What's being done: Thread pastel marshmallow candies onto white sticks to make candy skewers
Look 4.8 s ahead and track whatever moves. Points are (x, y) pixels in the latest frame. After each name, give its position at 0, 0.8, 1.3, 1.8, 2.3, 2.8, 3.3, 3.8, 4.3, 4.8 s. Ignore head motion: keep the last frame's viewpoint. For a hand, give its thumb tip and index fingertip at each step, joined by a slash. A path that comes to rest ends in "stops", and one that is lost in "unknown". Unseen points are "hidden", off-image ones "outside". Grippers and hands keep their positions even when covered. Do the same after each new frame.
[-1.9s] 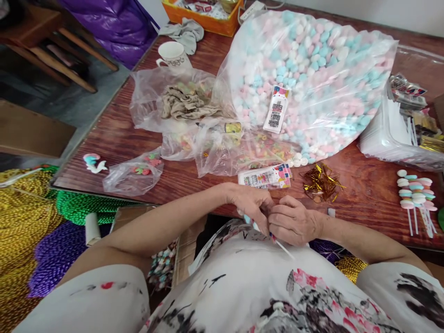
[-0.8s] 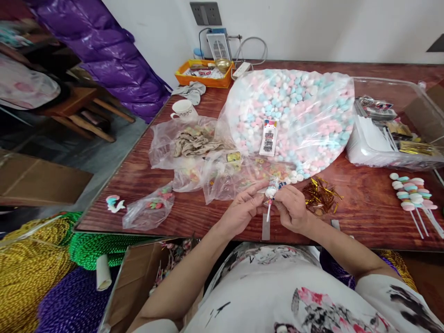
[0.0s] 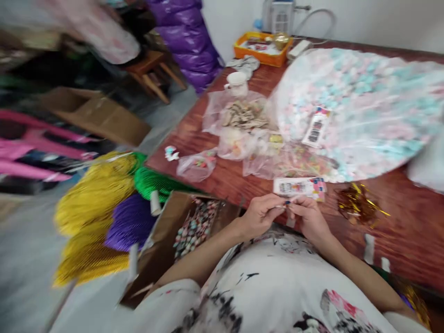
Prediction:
left hand: (286, 212)/(292, 209) (299, 198)/(302, 193) (301, 186)/(303, 186) stops
right hand: (287, 207)/(289, 213) (305, 219)/(300, 220) outside outside outside outside outside outside outside outside

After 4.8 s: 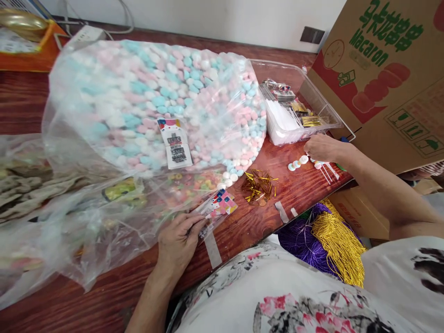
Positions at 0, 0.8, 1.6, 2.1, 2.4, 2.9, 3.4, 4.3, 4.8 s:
pastel marshmallow skewer: (300, 162) (299, 166) (244, 199) (244, 212) (242, 215) (238, 218) (240, 221) (240, 221) (239, 217)
printed clear candy wrapper: (212, 209) (209, 216) (206, 219) (204, 219) (204, 219) (207, 219) (208, 219) (206, 221) (207, 223)
left hand: (204, 220)/(206, 220) (201, 221)/(207, 222) (205, 226)/(207, 225) (208, 227)/(211, 226) (207, 227)/(210, 227) (208, 232)/(212, 230) (206, 234)/(209, 233) (206, 248)/(220, 235) (204, 245)/(218, 234)
right hand: (311, 152)/(311, 158) (315, 162)/(311, 165) (275, 199)/(273, 199) (280, 208)/(268, 207) (283, 211)/(268, 211) (277, 208)/(264, 209) (277, 206)/(265, 209) (269, 199)/(267, 205) (272, 198)/(264, 200)

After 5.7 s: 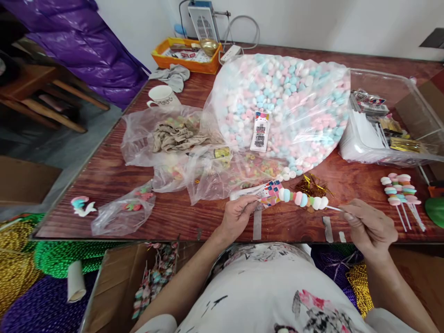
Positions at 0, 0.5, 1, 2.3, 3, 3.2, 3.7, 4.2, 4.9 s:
pastel marshmallow skewer: (302, 199) (290, 207) (285, 212) (277, 202) (273, 202) (269, 199) (264, 213) (262, 211) (246, 211)
printed clear candy wrapper: (262, 194) (262, 196) (265, 198) (263, 200) (264, 203) (260, 201) (263, 213) (262, 211) (246, 214)
left hand: (257, 204)/(261, 201) (262, 204)/(267, 202) (265, 209)/(272, 207) (264, 206)/(266, 191) (272, 212)/(268, 207) (262, 207)/(258, 206) (264, 219)/(264, 218) (270, 204)/(268, 214) (248, 194)/(249, 198)
right hand: (344, 217)/(339, 213) (336, 226)/(324, 222) (325, 225)/(314, 219) (317, 213)/(307, 208) (309, 204)/(301, 205) (301, 201)/(297, 204) (278, 211)/(273, 214) (273, 198)/(276, 204) (266, 210)/(257, 206)

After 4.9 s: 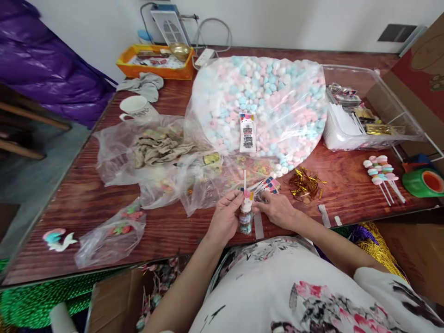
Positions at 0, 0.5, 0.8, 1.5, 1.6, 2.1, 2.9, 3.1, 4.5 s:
pastel marshmallow skewer: (246, 213) (261, 211) (262, 212) (263, 231) (260, 227) (260, 234) (262, 212) (257, 215) (254, 220)
printed clear candy wrapper: (246, 216) (261, 213) (263, 215) (260, 234) (258, 231) (258, 236) (261, 215) (257, 218) (254, 223)
left hand: (246, 195)/(246, 200) (260, 204)/(265, 199) (261, 203)/(267, 196) (281, 212)/(276, 224) (280, 213)/(275, 223) (282, 217)/(276, 226) (272, 202)/(270, 204) (265, 198)/(260, 199) (257, 206)/(255, 207)
right hand: (264, 209)/(255, 206) (265, 202)/(263, 204) (265, 200)/(258, 202) (282, 206)/(278, 212) (282, 205)/(280, 209) (285, 215)/(275, 218) (347, 184)/(343, 179) (350, 184)/(345, 183) (317, 189)/(312, 190)

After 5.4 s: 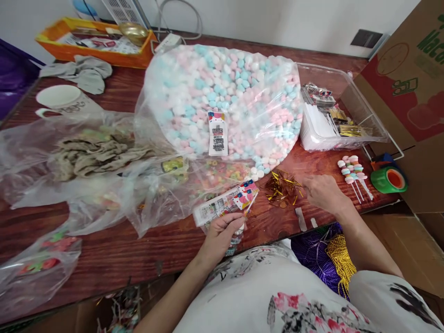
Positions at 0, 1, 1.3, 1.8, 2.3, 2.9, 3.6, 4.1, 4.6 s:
pastel marshmallow skewer: (235, 236) (230, 231) (234, 230) (232, 263) (229, 255) (241, 182) (244, 194) (237, 234) hidden
printed clear candy wrapper: (234, 240) (229, 234) (234, 230) (228, 264) (225, 256) (241, 178) (245, 190) (238, 233) hidden
gold twist tie: (300, 187) (238, 212) (244, 212) (254, 242) (251, 257) (244, 214) (237, 216) hidden hidden
left hand: (245, 219)/(246, 219) (238, 214)/(241, 220) (243, 216)/(244, 229) (252, 255)/(249, 258) (250, 263)/(253, 258) (253, 221)/(255, 221) (228, 218)/(238, 212) (221, 270)/(217, 266) outside
right hand: (309, 187)/(303, 189) (244, 220)/(240, 203) (247, 220)/(251, 220) (262, 249)/(259, 255) (256, 252)/(257, 254) (247, 208)/(253, 216) (250, 217)/(241, 222) (224, 257)/(233, 260) (227, 248)/(225, 257)

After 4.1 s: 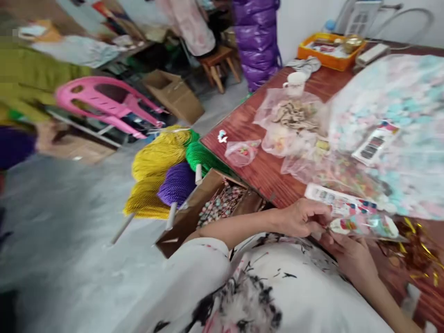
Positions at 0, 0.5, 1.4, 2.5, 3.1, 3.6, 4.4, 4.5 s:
pastel marshmallow skewer: outside outside outside outside (383, 206) (400, 218) (382, 217) (380, 214)
printed clear candy wrapper: hidden (334, 198) (334, 198) (342, 201) (340, 204) (343, 204) (344, 207) (344, 208)
left hand: (333, 235)/(328, 229) (235, 196)/(238, 199) (338, 198)/(342, 198) (340, 197)/(337, 199) (339, 199)/(334, 200) (340, 203)/(332, 202) (340, 207)/(335, 208) (341, 207)/(338, 207)
right hand: (329, 228)/(331, 238) (328, 225)/(323, 229) outside outside outside/(429, 226) outside outside/(426, 233) outside/(429, 233)

